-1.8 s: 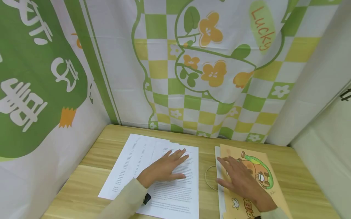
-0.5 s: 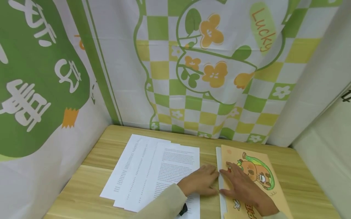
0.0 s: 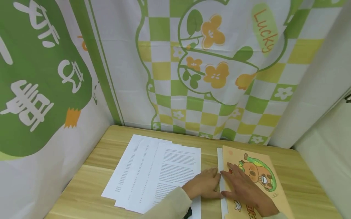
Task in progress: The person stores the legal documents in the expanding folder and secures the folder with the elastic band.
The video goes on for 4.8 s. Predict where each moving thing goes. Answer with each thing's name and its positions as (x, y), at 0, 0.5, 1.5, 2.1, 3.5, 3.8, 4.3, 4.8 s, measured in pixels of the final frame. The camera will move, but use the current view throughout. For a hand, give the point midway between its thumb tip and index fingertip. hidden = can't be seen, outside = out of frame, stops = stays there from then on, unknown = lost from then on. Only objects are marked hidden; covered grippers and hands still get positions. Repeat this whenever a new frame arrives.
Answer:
right hand: (223, 180) (223, 181) (226, 180) (229, 176) (243, 167) (249, 166) (260, 164) (266, 164)

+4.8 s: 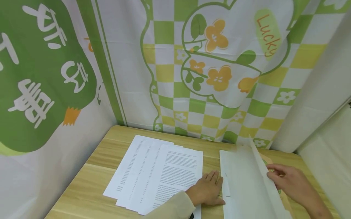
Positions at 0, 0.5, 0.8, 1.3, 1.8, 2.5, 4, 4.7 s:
left hand: (226, 189) (226, 188) (226, 187) (213, 182) (195, 173) (168, 173) (165, 181) (165, 176)

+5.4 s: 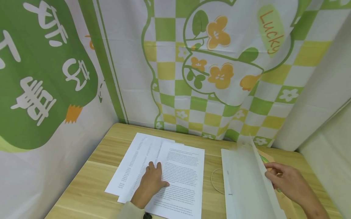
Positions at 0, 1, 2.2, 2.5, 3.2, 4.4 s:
left hand: (167, 173) (167, 169) (166, 170) (165, 169) (163, 168) (164, 166)

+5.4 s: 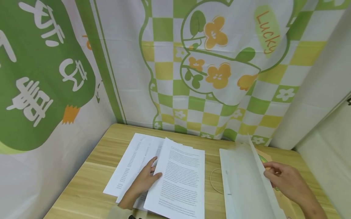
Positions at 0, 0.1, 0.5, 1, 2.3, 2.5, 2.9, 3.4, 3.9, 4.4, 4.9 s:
printed white document sheets: (179, 179) (179, 179) (183, 178) (188, 176) (191, 172) (193, 173) (198, 176) stops
left hand: (162, 163) (163, 164) (168, 167) (173, 167) (174, 160) (177, 161) (181, 163) stops

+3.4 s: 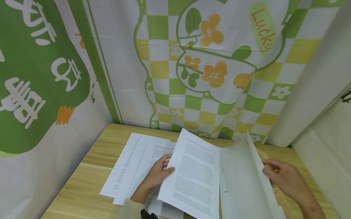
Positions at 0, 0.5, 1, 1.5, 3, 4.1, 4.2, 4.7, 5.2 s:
printed white document sheets: (194, 174) (196, 174) (196, 175) (196, 175) (202, 174) (210, 175) (210, 175) (213, 177) (219, 177)
left hand: (178, 161) (179, 161) (180, 160) (180, 160) (186, 158) (193, 160) (193, 161) (195, 164) (199, 163)

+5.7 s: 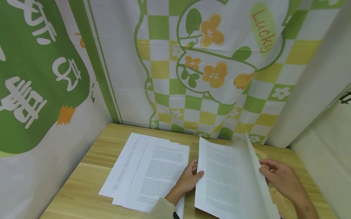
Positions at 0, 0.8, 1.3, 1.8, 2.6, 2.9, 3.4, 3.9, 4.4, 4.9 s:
printed white document sheets: (225, 179) (231, 182) (235, 183) (238, 183) (241, 184) stops
left hand: (205, 164) (208, 168) (215, 174) (217, 173) (220, 176) (222, 177) (224, 180) (225, 181) (225, 182) (209, 175)

